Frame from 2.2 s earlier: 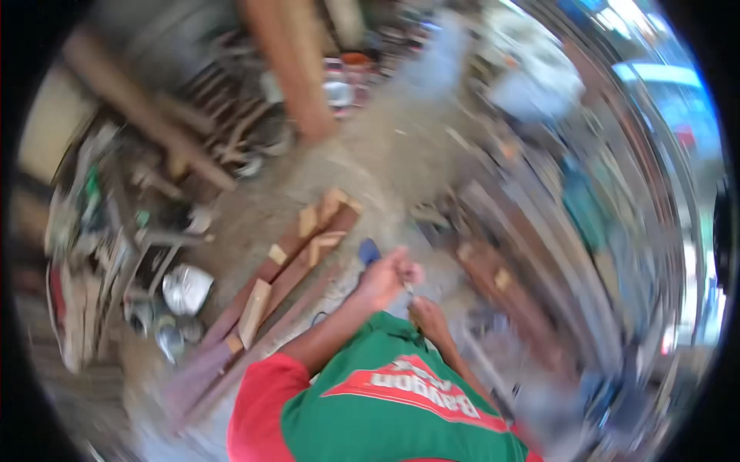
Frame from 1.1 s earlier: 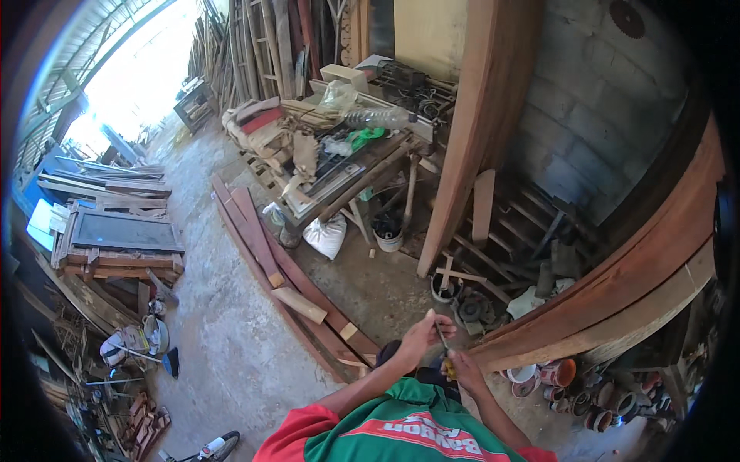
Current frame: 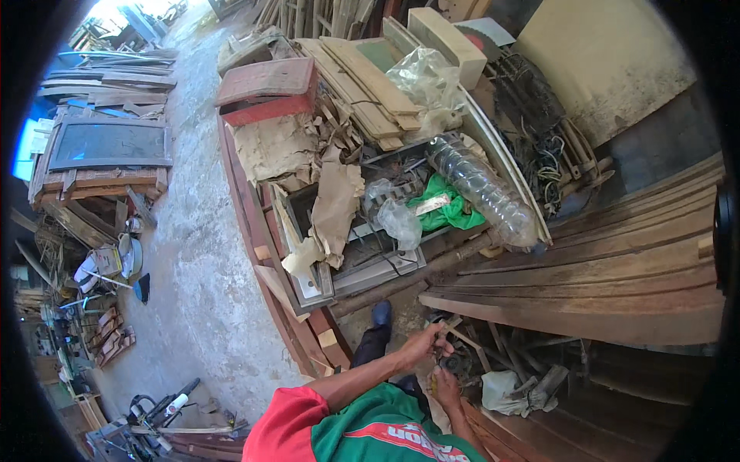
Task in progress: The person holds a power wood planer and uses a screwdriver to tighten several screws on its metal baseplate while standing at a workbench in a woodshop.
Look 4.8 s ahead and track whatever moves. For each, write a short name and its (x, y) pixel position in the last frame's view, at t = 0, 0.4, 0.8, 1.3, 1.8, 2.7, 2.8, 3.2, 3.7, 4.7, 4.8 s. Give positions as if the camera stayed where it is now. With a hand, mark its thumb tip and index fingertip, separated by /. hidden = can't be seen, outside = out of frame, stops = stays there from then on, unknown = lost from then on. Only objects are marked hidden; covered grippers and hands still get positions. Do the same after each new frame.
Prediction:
yellow-handled screwdriver: (437, 367) (436, 373) (421, 394) (394, 419) (375, 422) (373, 417) (375, 407) (392, 383) (382, 394) stops
wooden cross-shaped jig: (458, 334) (458, 334) (458, 334) (458, 334) (458, 334) (454, 330) (457, 329) (465, 373) (463, 363) stops
left hand: (440, 322)/(437, 344) (444, 324)/(438, 347) (435, 394)/(437, 399) (406, 417)/(401, 427) (376, 423)/(370, 420) (374, 418)/(367, 418) (379, 409)/(371, 411) (399, 384)/(396, 389) (389, 396)/(385, 401) stops
right hand: (436, 368)/(428, 377) (439, 368)/(428, 381) (432, 398)/(417, 401) (406, 424)/(400, 430) (450, 361)/(451, 364) (462, 329)/(456, 330) (466, 328)/(461, 327) (475, 371)/(472, 372) (459, 355)/(456, 364) (453, 349)/(454, 347) (449, 347)/(450, 345)

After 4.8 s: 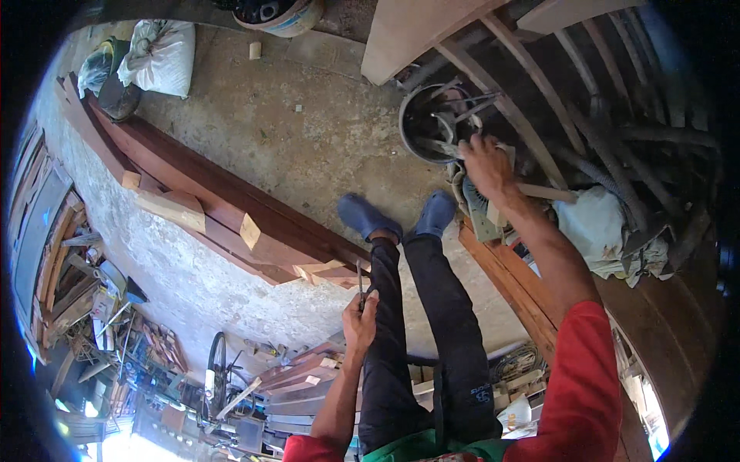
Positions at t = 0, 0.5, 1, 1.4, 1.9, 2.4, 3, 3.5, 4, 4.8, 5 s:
yellow-handled screwdriver: (361, 292) (357, 302) (365, 307) (361, 307) (361, 305) (361, 303) (310, 447) outside outside outside outside
metal motor armature with fan: hidden hidden hidden hidden hidden (447, 111) (443, 417) outside outside outside outside
left hand: (373, 295)/(374, 306) (368, 301)/(372, 312) (376, 303)/(379, 314) (374, 304)/(377, 313) (374, 302)/(377, 311) (375, 300)/(379, 310) (317, 456)/(362, 434) outside outside outside outside
right hand: (471, 156)/(471, 151) (414, 112)/(416, 108) (415, 120)/(417, 123) (415, 115)/(417, 113) (432, 126)/(430, 117) (476, 91)/(479, 95) (555, 390)/(541, 394) outside outside outside outside

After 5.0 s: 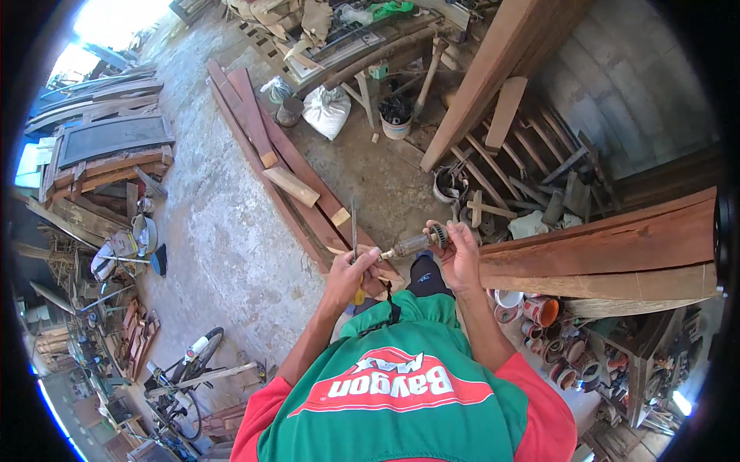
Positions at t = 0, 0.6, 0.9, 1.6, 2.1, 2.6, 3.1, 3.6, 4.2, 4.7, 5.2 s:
yellow-handled screwdriver: (355, 253) (380, 244) (403, 237) (403, 217) (400, 213) (407, 207) (413, 204) (410, 200) (318, 261) (233, 343) (189, 293)
metal motor armature with fan: (413, 245) (423, 247) (437, 236) (438, 211) (441, 209) (445, 208) (446, 212) (443, 212) (363, 247) (243, 320) (192, 267)
left hand: (374, 251)/(376, 265) (398, 251)/(396, 256) (413, 238)/(416, 251) (424, 224)/(418, 225) (427, 220)/(417, 220) (431, 216)/(420, 209) (430, 218)/(420, 209) (430, 212)/(419, 207) (334, 256)/(338, 264) (233, 336)/(245, 338) (191, 286)/(197, 287)
right hand: (452, 223)/(451, 232) (452, 232)/(451, 238) (463, 218)/(463, 224) (466, 192)/(466, 198) (470, 196)/(463, 194) (471, 204)/(464, 200) (468, 206)/(468, 219) (464, 207)/(462, 222) (392, 228)/(395, 234) (244, 293)/(256, 298) (189, 244)/(198, 247)

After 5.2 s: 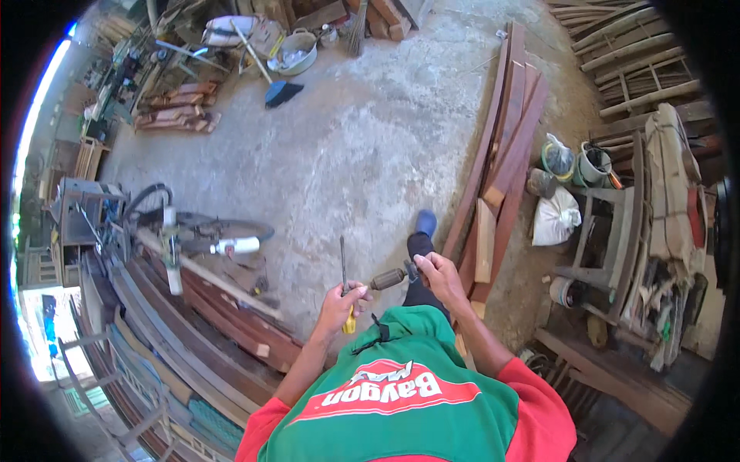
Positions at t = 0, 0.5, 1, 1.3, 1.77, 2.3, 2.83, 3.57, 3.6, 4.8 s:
yellow-handled screwdriver: (346, 286) (394, 88) outside outside outside outside outside outside outside outside
metal motor armature with fan: (388, 278) (429, 82) outside outside outside outside outside outside outside outside
left hand: (361, 290)/(363, 290) (408, 88)/(411, 95) outside outside outside outside outside outside outside outside
right hand: (418, 259)/(423, 276) (447, 62)/(452, 72) outside outside outside outside outside outside outside outside

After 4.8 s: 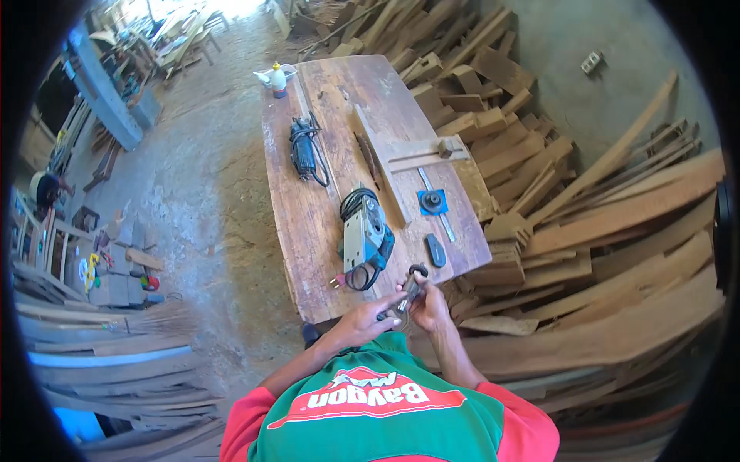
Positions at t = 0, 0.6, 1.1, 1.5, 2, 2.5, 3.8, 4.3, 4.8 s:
yellow-handled screwdriver: (387, 312) (317, 264) (409, 219) (420, 213) (366, 214) (359, 220) (409, 221) (406, 211) (400, 210)
metal motor armature with fan: (408, 291) (410, 209) (415, 212) stops
blue and silver power planer: (364, 238) (364, 238) (372, 233) (363, 248) (354, 262) (355, 263) (360, 265) stops
left hand: (398, 319)/(403, 294) (308, 252)/(324, 254) (374, 217)/(348, 212) (359, 256)/(333, 250) (341, 275)/(333, 267) (342, 278)/(332, 271) (364, 222)/(353, 214) stops
right hand: (422, 272)/(408, 275) (408, 210)/(420, 200) (410, 235)/(409, 231) (418, 223)/(417, 222) (361, 230)/(360, 223) (363, 226)/(366, 221) (426, 226)/(416, 220) (419, 210)/(415, 216) (408, 208)/(397, 210)

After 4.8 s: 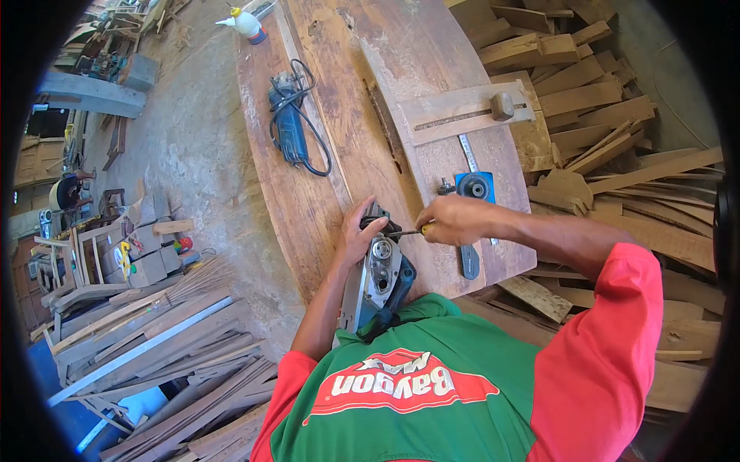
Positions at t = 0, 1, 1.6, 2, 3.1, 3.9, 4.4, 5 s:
yellow-handled screwdriver: (421, 231) (420, 215) (416, 211) (415, 209) (425, 211) (418, 211) (422, 208) (426, 224)
left hand: (383, 220)/(374, 201) (411, 223)/(404, 218) (406, 227)/(405, 216) (408, 225)/(399, 217) (411, 226)/(406, 218) (411, 225)/(403, 213) (409, 228)/(403, 212) (374, 222)/(371, 221)
right hand: (430, 235)/(417, 225) (425, 227)/(431, 204) (427, 216)/(433, 201) (426, 212)/(436, 195) (425, 219)/(438, 199) (427, 221)/(436, 194) (437, 218)/(445, 200) (451, 227)/(440, 225)

